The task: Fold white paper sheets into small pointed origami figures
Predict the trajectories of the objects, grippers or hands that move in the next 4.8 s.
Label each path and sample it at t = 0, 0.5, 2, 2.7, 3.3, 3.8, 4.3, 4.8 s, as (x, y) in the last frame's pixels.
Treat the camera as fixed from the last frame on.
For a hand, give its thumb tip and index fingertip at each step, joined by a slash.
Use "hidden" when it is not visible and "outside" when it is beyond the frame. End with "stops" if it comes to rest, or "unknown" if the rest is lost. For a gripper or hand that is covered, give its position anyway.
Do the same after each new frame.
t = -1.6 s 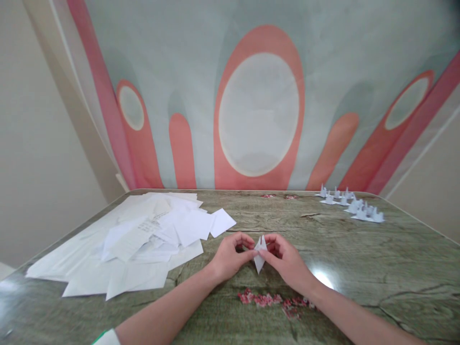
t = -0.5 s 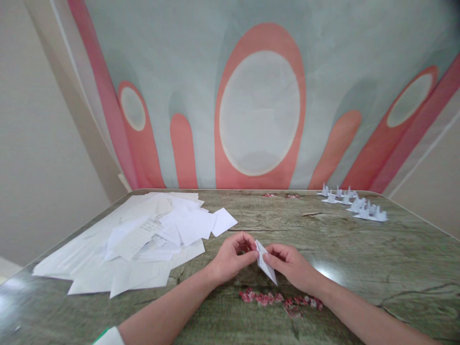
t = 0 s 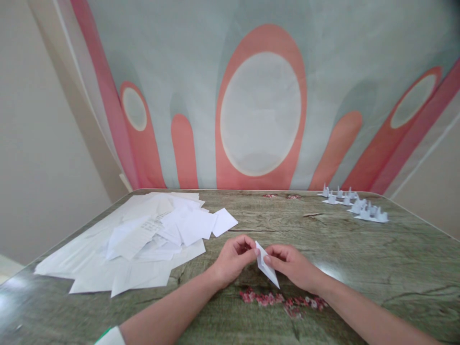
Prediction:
left hand: (261, 252)/(256, 253) (261, 249)/(256, 254) (263, 253)/(260, 258) (261, 251)/(257, 256) (258, 249)/(255, 251) (260, 248)/(257, 251) (269, 256)/(266, 258) (266, 256)/(267, 260)
right hand: (265, 259)/(264, 267) (264, 260)/(265, 268) (264, 263)/(268, 269) (261, 260)/(266, 268) (262, 259)/(263, 266) (261, 259)/(264, 266) (268, 250)/(264, 255) (268, 251)/(265, 256)

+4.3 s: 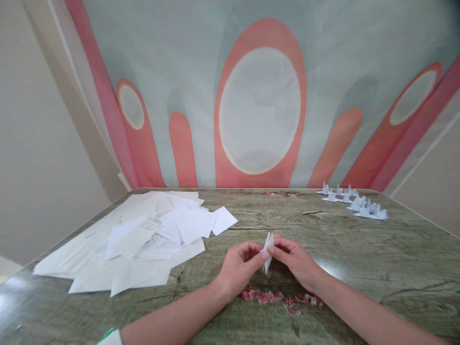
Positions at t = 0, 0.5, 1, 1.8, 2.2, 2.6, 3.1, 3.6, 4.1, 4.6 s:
left hand: (269, 254)/(265, 256) (265, 254)/(266, 258) (266, 258)/(271, 261) (262, 255)/(263, 264) (260, 249)/(261, 266) (265, 254)/(266, 262) (259, 259)/(259, 266) (259, 258)/(259, 264) stops
right hand: (268, 248)/(264, 253) (268, 250)/(264, 254) (274, 250)/(270, 254) (267, 254)/(262, 257) (267, 254)/(265, 258) (268, 253)/(263, 258) (266, 258)/(266, 259) (267, 258)/(266, 252) (271, 258)/(269, 255) (270, 258)/(267, 257)

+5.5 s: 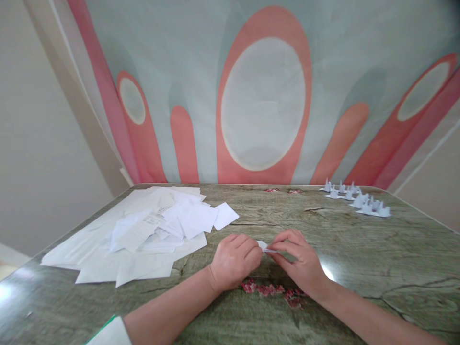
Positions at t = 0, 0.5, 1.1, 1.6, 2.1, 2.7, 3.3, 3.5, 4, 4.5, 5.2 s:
small white folded origami paper: (264, 247) (266, 254) (269, 263) (270, 264) (262, 252) (264, 251) (265, 249) (264, 244) (261, 240) (263, 247) (265, 259)
left hand: (260, 254)/(258, 255) (267, 253)/(268, 255) (269, 254)/(269, 260) (269, 254)/(269, 260) (260, 245)/(261, 250) (261, 244)/(262, 249) (262, 245)/(259, 253) (260, 242)/(257, 250) (257, 238)/(254, 247) (261, 244)/(261, 248) (267, 252)/(269, 258)
right hand: (271, 252)/(268, 251) (273, 252)/(268, 253) (271, 249)/(271, 258) (274, 246)/(273, 258) (264, 250)/(265, 260) (264, 253)/(264, 262) (263, 254)/(263, 259) (263, 259)/(264, 265) (263, 256)/(267, 271) (266, 248)/(268, 257) (272, 244)/(265, 241)

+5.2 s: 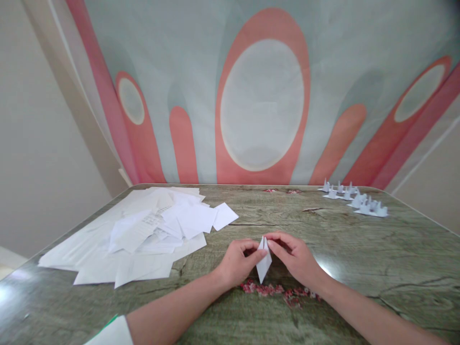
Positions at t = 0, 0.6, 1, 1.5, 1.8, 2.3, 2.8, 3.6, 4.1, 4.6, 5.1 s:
small white folded origami paper: (264, 259) (260, 258) (260, 258) (259, 258) (260, 257) (259, 255) (259, 256) (259, 256) (258, 257) (256, 255) (255, 255)
left hand: (267, 252)/(268, 258) (266, 249)/(269, 255) (267, 250)/(270, 260) (268, 250)/(270, 259) (267, 250)/(269, 260) (265, 247)/(266, 255) (266, 249)/(268, 254) (267, 249)/(270, 254) (266, 246)/(269, 250) (264, 244)/(266, 249) (264, 243)/(266, 252)
right hand: (271, 244)/(264, 241) (271, 247)/(268, 247) (271, 248)/(269, 248) (271, 249)/(269, 248) (271, 248)/(271, 251) (274, 248)/(271, 251) (273, 250)/(269, 251) (273, 247)/(271, 248) (271, 248)/(268, 247) (273, 251)/(266, 249) (275, 254)/(269, 251)

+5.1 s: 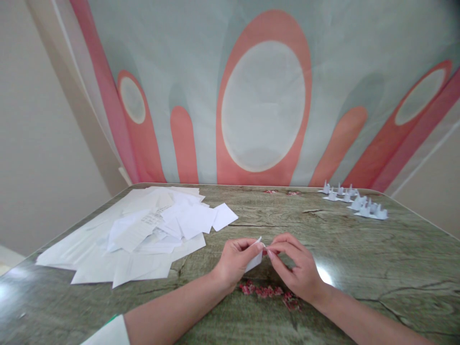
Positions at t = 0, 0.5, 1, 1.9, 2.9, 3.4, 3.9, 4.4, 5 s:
right hand: (274, 255)/(269, 253) (274, 250)/(269, 247) (274, 249)/(268, 246) (273, 247)/(267, 246) (271, 247)/(271, 253) (271, 250)/(271, 254) (271, 245)/(271, 248) (267, 247)/(266, 249) (271, 245)/(268, 251)

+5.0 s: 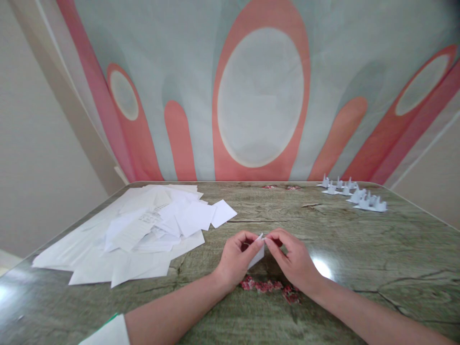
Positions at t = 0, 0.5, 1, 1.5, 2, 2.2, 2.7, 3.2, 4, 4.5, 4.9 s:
small white folded origami paper: (257, 251) (258, 242) (260, 243) (258, 239) (263, 243) (266, 244) (263, 237) stops
left hand: (262, 242)/(261, 244) (263, 243)/(260, 241) (264, 245)/(262, 244) (261, 243)/(259, 241) (263, 242)/(266, 242) (263, 243)/(263, 238) (256, 251)/(263, 238) (262, 259)/(266, 242) (264, 259)/(266, 250) (264, 257)/(265, 251) (261, 251)/(264, 247)
right hand: (270, 241)/(267, 246) (276, 233)/(271, 232) (274, 236)/(272, 238) (273, 236)/(273, 241) (268, 239)/(269, 248) (270, 238)/(269, 237) (268, 235)/(267, 234) (269, 240)/(266, 241) (271, 246)/(267, 248) (267, 248)/(267, 251) (268, 242)/(266, 245)

